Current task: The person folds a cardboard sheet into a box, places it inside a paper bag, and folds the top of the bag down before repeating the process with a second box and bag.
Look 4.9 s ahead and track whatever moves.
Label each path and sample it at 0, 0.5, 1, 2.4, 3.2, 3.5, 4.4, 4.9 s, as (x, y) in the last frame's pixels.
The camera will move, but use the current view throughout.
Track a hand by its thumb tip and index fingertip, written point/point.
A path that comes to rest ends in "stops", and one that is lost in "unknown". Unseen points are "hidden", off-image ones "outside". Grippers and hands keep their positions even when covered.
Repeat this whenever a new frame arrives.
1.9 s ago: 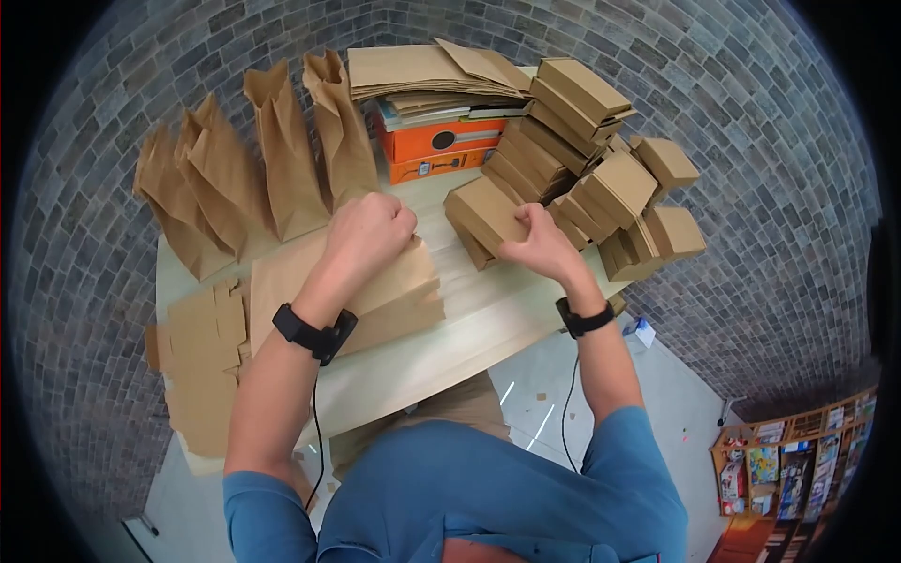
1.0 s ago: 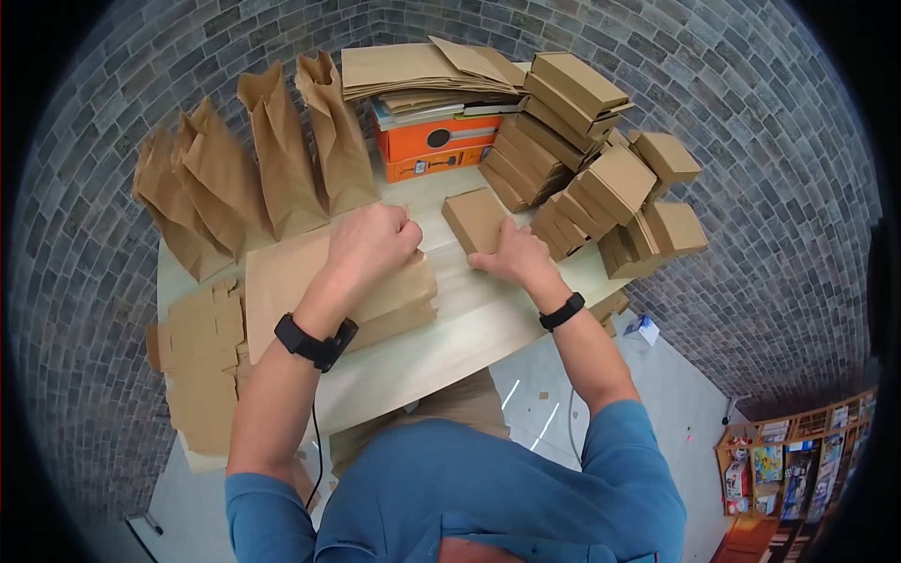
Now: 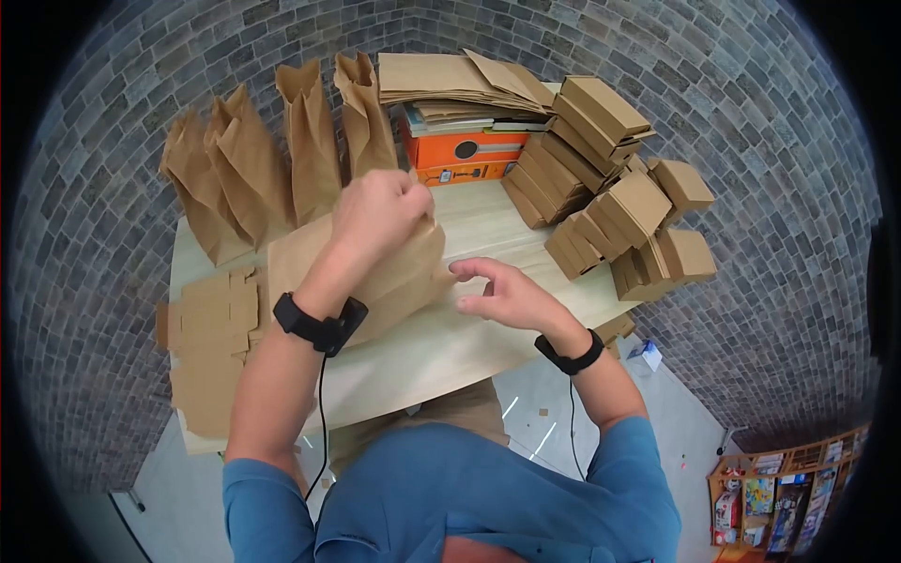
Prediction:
small brown cardboard box: (462, 250) (424, 222) hidden (410, 219) hidden hidden hidden hidden
brown paper bag: (366, 274) (421, 218) (426, 235) (407, 231) (399, 245) (404, 239) (386, 270) (382, 270)
left hand: (418, 191)/(410, 204) (340, 202)/(351, 233) (386, 237)/(364, 167) (347, 265)/(348, 218) (354, 242)/(368, 214) (359, 214)/(363, 208) (334, 188)/(344, 210) (329, 209)/(346, 205)
right hand: (460, 302)/(454, 266) (527, 213)/(502, 204) (509, 234)/(510, 223) (475, 256)/(470, 247) (459, 232)/(466, 136) (470, 202)/(471, 190) (471, 234)/(475, 231) (477, 239)/(484, 232)

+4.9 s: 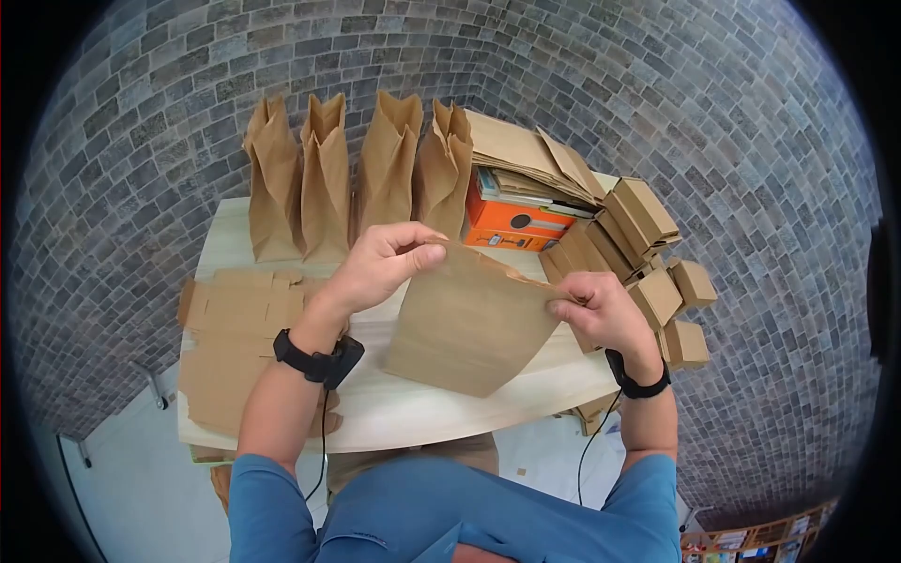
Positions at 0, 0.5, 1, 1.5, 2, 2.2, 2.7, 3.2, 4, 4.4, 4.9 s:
brown paper bag: (469, 318) (464, 326) (463, 324) (317, 230) (169, 155) (196, 169) (221, 186) (214, 186) stops
left hand: (441, 254)/(446, 252) (442, 281)/(436, 280) (435, 233)/(432, 218) (233, 161)/(216, 124) (189, 226)/(156, 200) (211, 225)/(181, 196) (220, 233)/(208, 208) (214, 216)/(194, 187) (257, 378)/(252, 336) (293, 407)/(275, 358) (252, 358)/(228, 331)
right hand: (552, 309)/(556, 304) (559, 316)/(561, 312) (555, 329)/(562, 325) (447, 190)/(449, 199) (187, 113)/(191, 107) (195, 145)/(201, 135) (211, 156)/(225, 151) (197, 191)/(217, 160) (439, 363)/(433, 355) (450, 378)/(438, 358) (451, 380)/(438, 360)

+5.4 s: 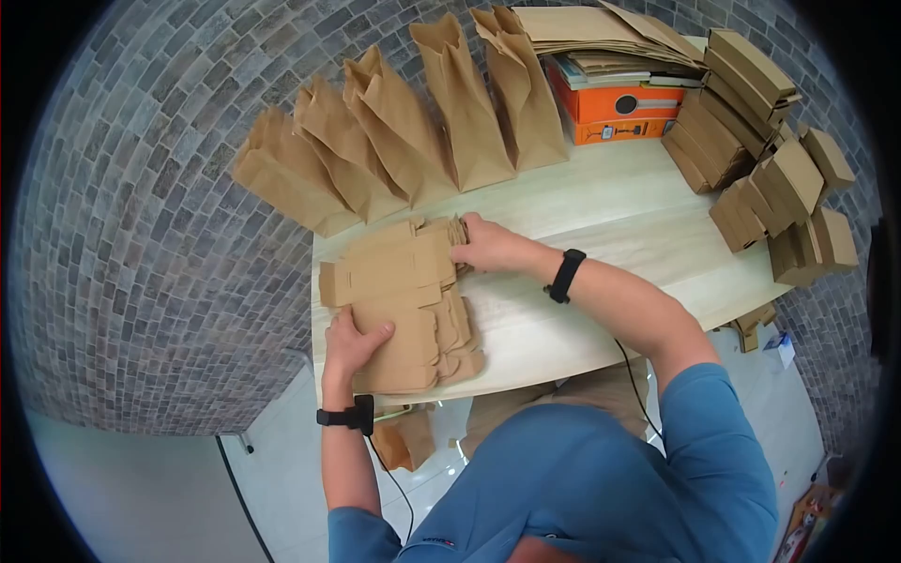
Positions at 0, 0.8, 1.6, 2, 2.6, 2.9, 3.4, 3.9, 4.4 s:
stack of flat cardboard box blanks: (403, 307) (439, 299) (470, 293) (449, 289) (456, 325) stops
foldable brown cardboard box blank: (390, 304) (422, 297) (455, 292) (448, 285) (440, 249) (441, 249) (449, 264) (458, 264) (462, 259)
left hand: (388, 328)/(356, 304) (379, 285)/(361, 274) (381, 259)/(373, 265) (355, 242)/(356, 244) (392, 233)/(387, 220) (401, 237)/(390, 207) (417, 252)/(411, 230) (414, 266)/(413, 233) (407, 265)/(407, 230)
right hand: (455, 252)/(469, 224) (488, 245)/(485, 234) (527, 232)/(525, 226) (535, 218)/(545, 192) (509, 211)/(501, 202) (513, 203)/(503, 196) (488, 236)/(488, 202) (488, 247)/(491, 198) (480, 233)/(487, 199)

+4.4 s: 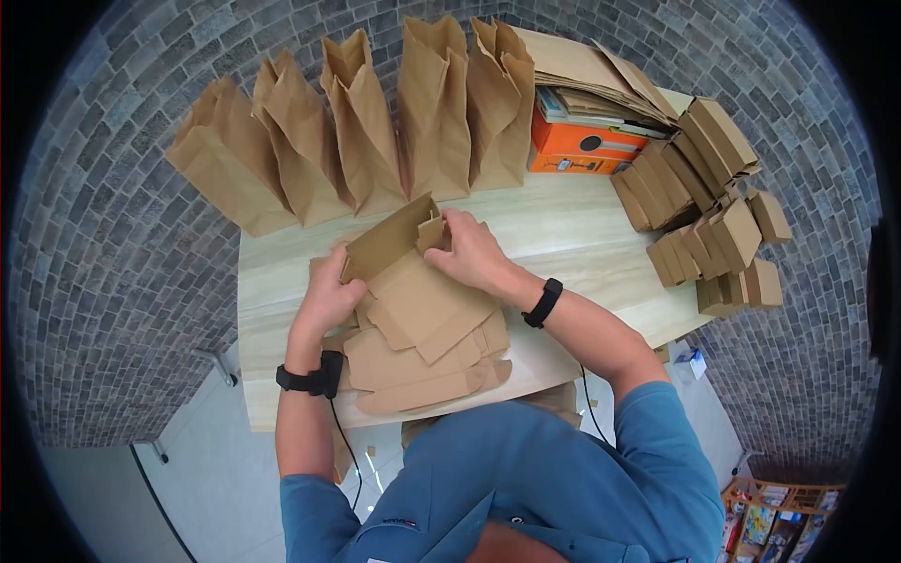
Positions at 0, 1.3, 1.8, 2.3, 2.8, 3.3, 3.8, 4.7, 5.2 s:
left hand: (357, 282)/(357, 242) (358, 260)/(358, 229) (371, 266)/(368, 230) (373, 268)/(368, 236) (371, 273)/(367, 237) (359, 240)/(364, 230) (354, 241)/(364, 245) (371, 263)/(367, 260) (397, 333)/(377, 288)
right hand: (435, 253)/(444, 217) (452, 254)/(458, 193) (447, 260)/(446, 212) (457, 228)/(460, 187) (458, 235)/(447, 206) (451, 239)/(443, 205) (446, 229)/(444, 207) (451, 233)/(446, 229) (470, 297)/(454, 261)

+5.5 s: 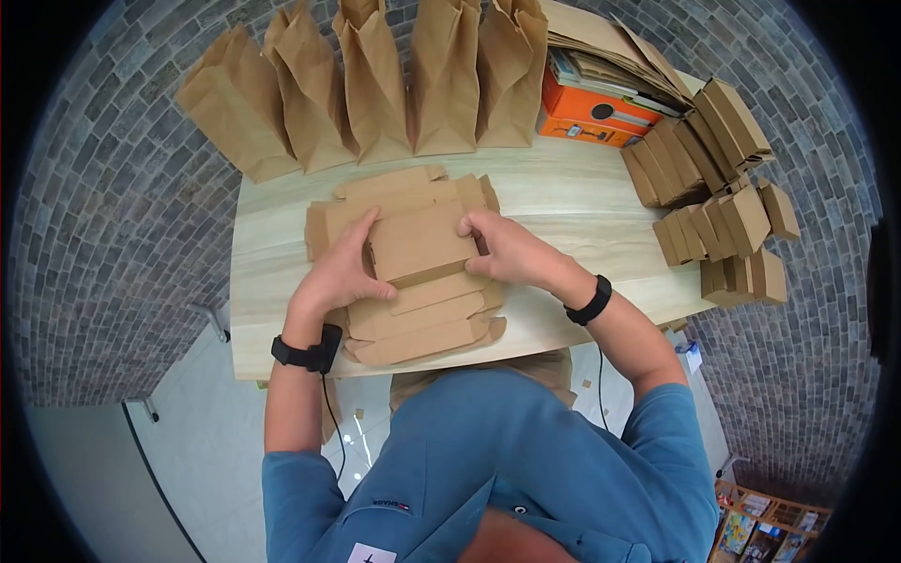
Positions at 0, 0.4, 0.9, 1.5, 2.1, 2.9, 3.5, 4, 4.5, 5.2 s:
foldable brown cardboard box blank: (422, 245) (421, 232) (410, 227) (400, 233) stops
left hand: (392, 296)/(376, 219) (395, 285)/(369, 211) (391, 263)/(366, 223) (397, 256)/(362, 191) (386, 254)/(365, 202) (384, 262)/(374, 200) (388, 266)/(377, 204) (382, 263)/(373, 202) (414, 260)/(389, 205) (424, 260)/(381, 211)
right hand: (474, 263)/(468, 233) (473, 255)/(465, 208) (464, 230)/(458, 176) (452, 217)/(431, 179) (441, 215)/(427, 192) (455, 210)/(446, 205) (450, 217)/(446, 211) (457, 213)/(452, 205) (443, 227)/(432, 207) (438, 225)/(428, 209)

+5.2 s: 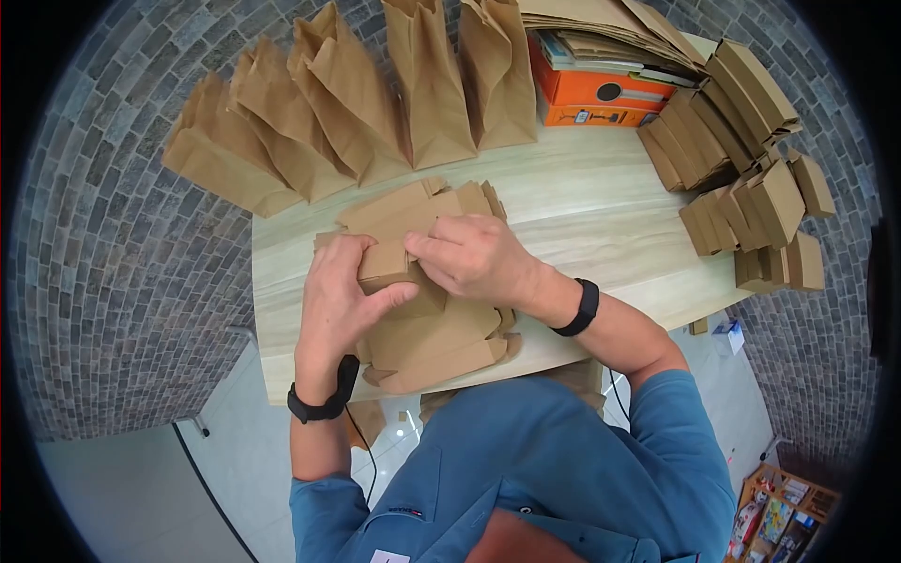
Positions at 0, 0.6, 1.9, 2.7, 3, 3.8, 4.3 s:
foldable brown cardboard box blank: (396, 269) (395, 274) (406, 279) (623, 201) (623, 199) stops
left hand: (419, 296)/(372, 248) (424, 288)/(383, 250) (344, 249)/(363, 241) (608, 168)/(606, 152) (603, 157)/(594, 137) (382, 304)/(376, 275) (330, 282)/(319, 263)
right hand: (430, 257)/(414, 244) (411, 256)/(406, 250) (462, 296)/(451, 256) (653, 231)/(647, 218) (653, 233)/(654, 213) (579, 262)/(585, 220) (490, 249)/(483, 223)

